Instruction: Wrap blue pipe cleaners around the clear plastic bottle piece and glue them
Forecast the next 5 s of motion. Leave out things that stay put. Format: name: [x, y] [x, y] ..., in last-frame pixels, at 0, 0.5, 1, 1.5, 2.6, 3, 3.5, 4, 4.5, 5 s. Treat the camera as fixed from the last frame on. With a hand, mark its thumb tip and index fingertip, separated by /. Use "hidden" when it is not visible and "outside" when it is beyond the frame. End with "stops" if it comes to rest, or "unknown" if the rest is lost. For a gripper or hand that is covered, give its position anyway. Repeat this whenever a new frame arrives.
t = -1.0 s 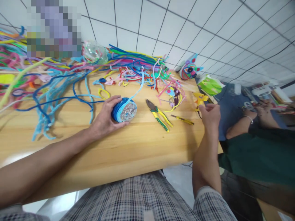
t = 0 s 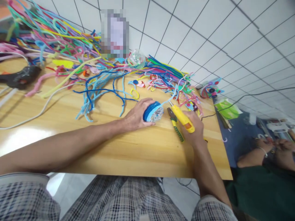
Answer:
yellow hot glue gun: [183, 118] [171, 126] [170, 124] [169, 125] stops
right hand: [178, 118]/[177, 114] [172, 129]/[168, 119] [171, 126]/[168, 117] [168, 127]/[165, 119] [170, 127]/[167, 118] [171, 127]/[167, 119] [171, 126]/[168, 118] [170, 125]/[167, 118] stops

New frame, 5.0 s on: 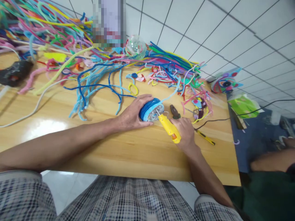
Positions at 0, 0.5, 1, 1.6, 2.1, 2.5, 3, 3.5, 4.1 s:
yellow hot glue gun: [169, 128] [166, 129] [169, 125] [166, 126] [173, 122] [168, 127] stops
left hand: [153, 126]/[155, 99] [152, 124]/[154, 99] [152, 120]/[152, 96] [152, 121]/[153, 97] [152, 119]/[149, 93] [153, 125]/[152, 96] [153, 123]/[153, 97] stops
right hand: [170, 128]/[167, 120] [169, 129]/[165, 120] [170, 127]/[167, 118] [167, 126]/[165, 119] [172, 124]/[170, 115] [170, 127]/[167, 118] stops

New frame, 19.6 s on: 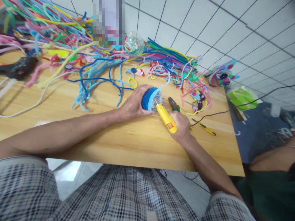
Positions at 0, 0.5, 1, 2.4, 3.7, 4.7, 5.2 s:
right hand: [166, 120]/[164, 115] [166, 119]/[164, 115] [169, 119]/[166, 114] [168, 120]/[167, 114] [169, 119]/[167, 114] [170, 116]/[167, 112] [169, 118]/[167, 114]

